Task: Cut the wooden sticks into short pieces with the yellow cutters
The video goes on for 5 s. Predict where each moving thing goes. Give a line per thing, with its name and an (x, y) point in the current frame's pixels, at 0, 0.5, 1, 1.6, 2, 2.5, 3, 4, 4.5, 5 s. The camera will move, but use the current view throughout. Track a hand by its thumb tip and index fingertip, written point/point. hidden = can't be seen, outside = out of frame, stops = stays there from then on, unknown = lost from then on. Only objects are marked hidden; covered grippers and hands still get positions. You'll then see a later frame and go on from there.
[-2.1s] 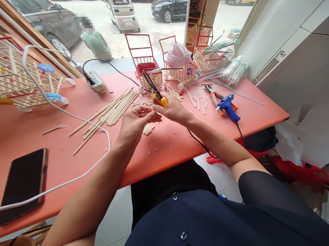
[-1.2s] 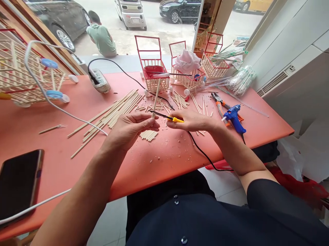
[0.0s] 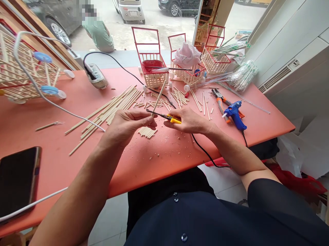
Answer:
left hand: (161, 117)/(157, 120) (163, 118)/(157, 122) (162, 116)/(156, 121) (160, 119)/(158, 118) (162, 119)/(159, 119) (163, 118)/(159, 120) (164, 119)/(159, 120) (164, 119)/(159, 120) (165, 118)/(159, 119) (144, 122)/(141, 125)
right hand: (160, 125)/(176, 124) (162, 124)/(175, 124) (162, 122)/(173, 121) (162, 125)/(168, 125) (163, 125)/(168, 125) (162, 125)/(170, 123) (162, 125)/(170, 124) (162, 122)/(170, 122) (160, 124)/(171, 122) (160, 117)/(175, 119)

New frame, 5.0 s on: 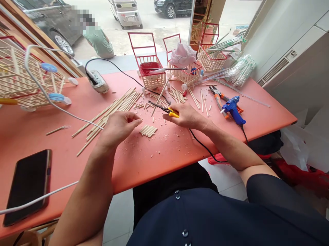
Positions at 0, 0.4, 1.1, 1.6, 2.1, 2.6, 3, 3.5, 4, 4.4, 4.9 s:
long wooden stick: (160, 98) (159, 99) (159, 94) (159, 95) (160, 92) (161, 93) (162, 93) (162, 93) (160, 92) (164, 93) (160, 94)
left hand: (144, 121)/(141, 125) (141, 126)/(141, 128) (154, 113)/(154, 111) (151, 111)/(153, 113) (151, 111)/(154, 114) (158, 113)/(156, 114) (157, 112)/(156, 115) (159, 112)/(157, 118) (155, 111)/(155, 118) (155, 113)/(156, 122) (155, 112)/(156, 117)
right hand: (159, 116)/(173, 117) (158, 118)/(172, 119) (157, 118)/(167, 119) (153, 121)/(166, 121) (153, 120)/(164, 123) (154, 120)/(165, 121) (154, 121)/(168, 120) (155, 122)/(172, 120) (158, 117)/(167, 116) (156, 121)/(167, 122) (155, 121)/(166, 119)

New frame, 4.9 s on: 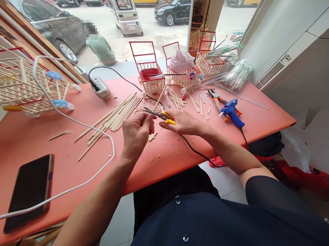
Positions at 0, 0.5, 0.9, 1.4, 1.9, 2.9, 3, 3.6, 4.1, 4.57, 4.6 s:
left hand: (155, 117)/(156, 121) (154, 115)/(155, 121) (153, 116)/(156, 120) (154, 117)/(156, 121) (157, 117)/(156, 123) (141, 100)/(150, 112) (146, 103)/(152, 113) (155, 118)/(158, 123) (152, 116)/(155, 124) (152, 116)/(153, 127) (152, 116)/(153, 127)
right hand: (155, 124)/(166, 123) (155, 124)/(165, 126) (154, 124)/(169, 125) (156, 126)/(171, 124) (162, 124)/(170, 124) (157, 120)/(170, 124) (157, 121)/(170, 124) (160, 126)/(169, 126) (155, 125)/(169, 128) stops

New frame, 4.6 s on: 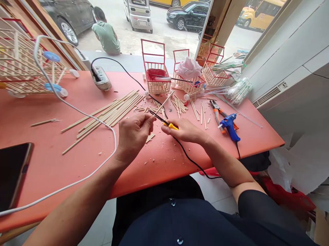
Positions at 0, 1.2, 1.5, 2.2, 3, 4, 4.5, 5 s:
yellow-handled cutters: (167, 123) (166, 124) (165, 121) (166, 123) (168, 124) (170, 119) stops
long wooden stick: (163, 105) (163, 104) (162, 101) (164, 105) (162, 103) (149, 105) stops
short wooden stick piece: hidden hidden hidden hidden hidden (145, 113) (139, 131) (139, 131)
left hand: (153, 119)/(152, 130) (155, 120)/(156, 128) (153, 118)/(155, 126) (153, 119)/(154, 128) (161, 119)/(155, 125) (146, 115)/(146, 117) (140, 127)/(140, 129) (143, 131)/(140, 132)
right hand: (155, 128)/(170, 132) (156, 130)/(173, 131) (156, 127)/(170, 128) (156, 129)/(171, 131) (157, 129)/(169, 131) (160, 122)/(174, 125) (162, 120)/(175, 123) (163, 121)/(174, 123)

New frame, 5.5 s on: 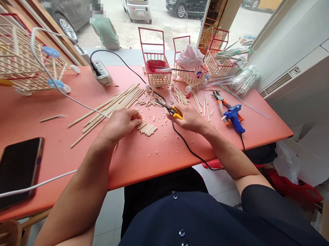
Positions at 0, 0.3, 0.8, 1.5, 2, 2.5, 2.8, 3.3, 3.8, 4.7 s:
long wooden stick: (150, 98) (150, 98) (150, 98) (150, 98) (150, 98) (150, 98) (150, 98) (151, 95) (140, 112) (145, 118)
left hand: (140, 122)/(140, 124) (139, 122)/(140, 124) (139, 121)/(141, 123) (140, 121)/(142, 122) (140, 121)/(143, 122) (139, 119)/(142, 121) (137, 107)/(140, 108) (152, 93)/(151, 91) (144, 110)/(140, 113) (144, 119)/(140, 120)

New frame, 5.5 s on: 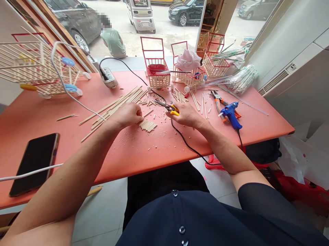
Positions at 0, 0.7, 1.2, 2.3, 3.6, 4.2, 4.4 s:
yellow-handled cutters: (169, 108) (169, 109) (169, 109) (169, 110) (168, 106) (171, 103) (172, 102)
long wooden stick: (147, 114) (147, 116) (141, 106) (136, 105) hidden (166, 104) (166, 104)
left hand: (141, 120)/(139, 120) (139, 121)/(138, 122) (142, 115)/(141, 114) (145, 113)/(141, 112) (173, 119)/(161, 107) stops

